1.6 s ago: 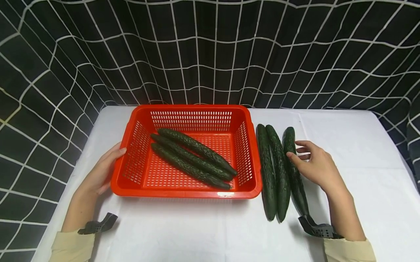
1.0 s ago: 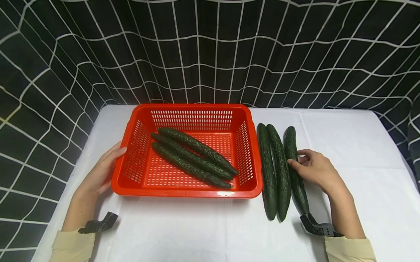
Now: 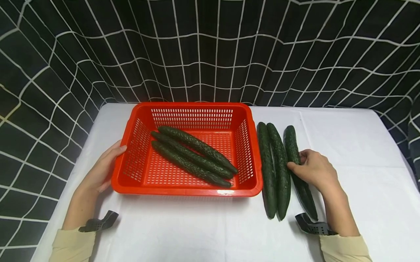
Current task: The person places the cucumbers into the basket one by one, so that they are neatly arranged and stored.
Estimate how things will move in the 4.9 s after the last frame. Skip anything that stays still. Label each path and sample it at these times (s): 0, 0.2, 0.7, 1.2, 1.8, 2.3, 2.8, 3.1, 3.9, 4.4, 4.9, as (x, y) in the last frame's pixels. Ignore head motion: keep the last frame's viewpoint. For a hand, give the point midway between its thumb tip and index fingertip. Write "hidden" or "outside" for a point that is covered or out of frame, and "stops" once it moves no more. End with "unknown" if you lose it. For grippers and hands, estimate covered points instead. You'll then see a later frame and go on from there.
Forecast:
dark green cucumber: (298, 173) (302, 173) (303, 169) (300, 164) (294, 154) (280, 144) (266, 134) (253, 130) (213, 130) (198, 132) (188, 158)
right hand: (296, 157) (300, 156) (301, 152) (298, 148) (291, 138) (278, 130) (263, 123) (250, 123) (213, 124) (199, 125) (194, 122)

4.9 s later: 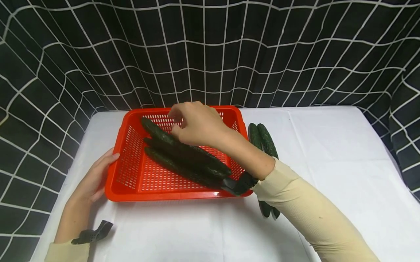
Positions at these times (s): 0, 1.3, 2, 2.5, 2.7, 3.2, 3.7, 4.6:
dark green cucumber: (272, 153) (272, 153) (272, 153) (272, 153) (272, 153) (272, 153) (275, 169) (279, 167)
right hand: (185, 126) (240, 120) (270, 130) (276, 142) (277, 144) (277, 147) (274, 152) (281, 154)

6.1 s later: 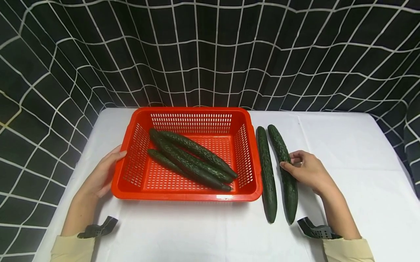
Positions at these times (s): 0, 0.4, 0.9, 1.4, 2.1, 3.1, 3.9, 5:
dark green cucumber: (287, 172) (288, 172) (288, 172) (288, 173) (295, 159) (262, 128) (217, 121) (198, 141)
right hand: (287, 158) (286, 157) (286, 158) (285, 158) (294, 147) (260, 121) (218, 117) (200, 122)

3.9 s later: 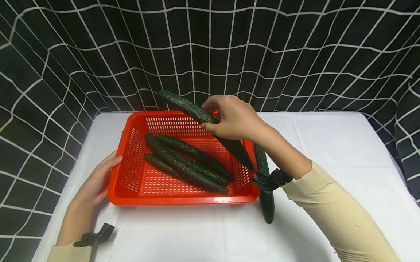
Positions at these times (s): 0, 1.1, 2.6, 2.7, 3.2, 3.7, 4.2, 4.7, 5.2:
dark green cucumber: (211, 124) (194, 144) stops
dark green cucumber: (263, 172) (263, 172) (264, 175) (264, 175) (264, 175) (266, 175) (269, 174) (270, 167) (274, 160)
right hand: (213, 120) (195, 124) (264, 148) (264, 150) (263, 153) (265, 155) (267, 151) (266, 147) (269, 142)

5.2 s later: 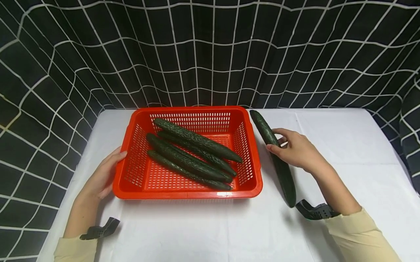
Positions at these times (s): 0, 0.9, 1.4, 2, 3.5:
dark green cucumber: (278, 156) (275, 140) (253, 128) (227, 125) (198, 153)
right hand: (272, 139) (265, 126) (244, 118) (218, 118) (224, 121)

